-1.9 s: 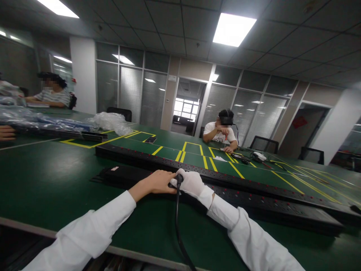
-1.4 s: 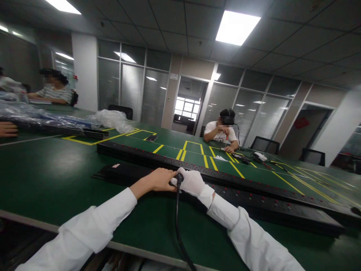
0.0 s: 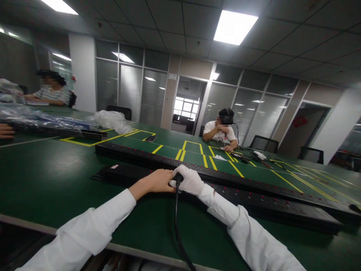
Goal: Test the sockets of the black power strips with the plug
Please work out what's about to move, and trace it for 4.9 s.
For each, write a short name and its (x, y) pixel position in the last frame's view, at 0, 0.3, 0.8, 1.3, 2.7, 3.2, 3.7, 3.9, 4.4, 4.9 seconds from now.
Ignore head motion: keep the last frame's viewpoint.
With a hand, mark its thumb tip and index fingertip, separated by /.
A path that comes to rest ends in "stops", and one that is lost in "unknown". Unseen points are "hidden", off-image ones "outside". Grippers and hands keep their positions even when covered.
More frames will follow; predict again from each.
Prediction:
black plug with cable: (178, 178) (179, 178) (180, 177) (180, 176) (191, 181) (192, 183) (190, 181) (186, 181) (182, 182) (183, 182)
long black power strip: (216, 196) (216, 196) (216, 196) (216, 196) (222, 197) (224, 193) (222, 194) (217, 194) (213, 192) (213, 191)
left hand: (176, 190)/(174, 181) (177, 191)/(175, 181) (180, 190)/(176, 181) (180, 190)/(175, 181) (179, 190)/(182, 175) (179, 190)/(182, 175) (181, 191)/(183, 175) (182, 192)/(185, 175) (179, 190)/(181, 177) (179, 191)/(181, 177)
right hand: (174, 182)/(175, 175) (175, 182)/(175, 175) (174, 180)/(176, 175) (176, 176)/(176, 172) (185, 178)/(185, 178) (187, 183)/(186, 175) (186, 180)/(192, 179) (183, 179)/(188, 178) (179, 177)/(184, 176) (179, 177)/(183, 176)

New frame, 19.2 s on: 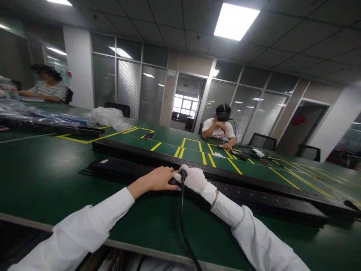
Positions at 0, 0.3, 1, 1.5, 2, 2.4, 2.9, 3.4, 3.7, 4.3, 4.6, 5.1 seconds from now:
black plug with cable: (183, 175) (184, 174) (183, 175) (199, 163) (201, 173) (199, 175) (197, 177) (195, 178) (194, 180) (193, 179) (182, 180) (182, 180)
long black power strip: (209, 190) (209, 189) (209, 189) (207, 190) (206, 188) (208, 190) (207, 191) (208, 190) (207, 191) (207, 190) (192, 187) (195, 188)
right hand: (177, 173)/(181, 171) (176, 173)/(182, 171) (177, 174)/(182, 171) (195, 161)/(192, 165) (194, 170)/(197, 176) (192, 171)/(195, 174) (190, 175)/(193, 175) (189, 174)/(193, 173) (189, 176)/(193, 174) (186, 177)/(193, 173) (177, 181)/(183, 174) (180, 180)/(181, 173)

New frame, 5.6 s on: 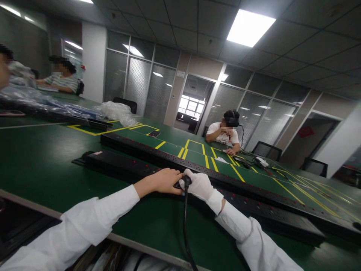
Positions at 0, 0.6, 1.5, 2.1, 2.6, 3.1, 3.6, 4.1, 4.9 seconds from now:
black plug with cable: (187, 181) (187, 180) (189, 179) (189, 180) (189, 180) (189, 178) (189, 178) (195, 173) (212, 180)
left hand: (183, 193)/(182, 180) (184, 193)/(182, 180) (185, 193)/(184, 178) (185, 193)/(185, 178) (184, 193)/(186, 177) (184, 193)/(185, 178) (184, 194)/(185, 178) (185, 194)/(186, 176) (185, 194)/(188, 175)
right hand: (184, 180)/(186, 176) (183, 179)/(187, 177) (182, 179)/(186, 176) (183, 179)/(187, 176) (182, 180)/(186, 176) (183, 179)/(186, 176) (184, 179)/(187, 177) (188, 170)/(190, 174) (203, 179)/(205, 182)

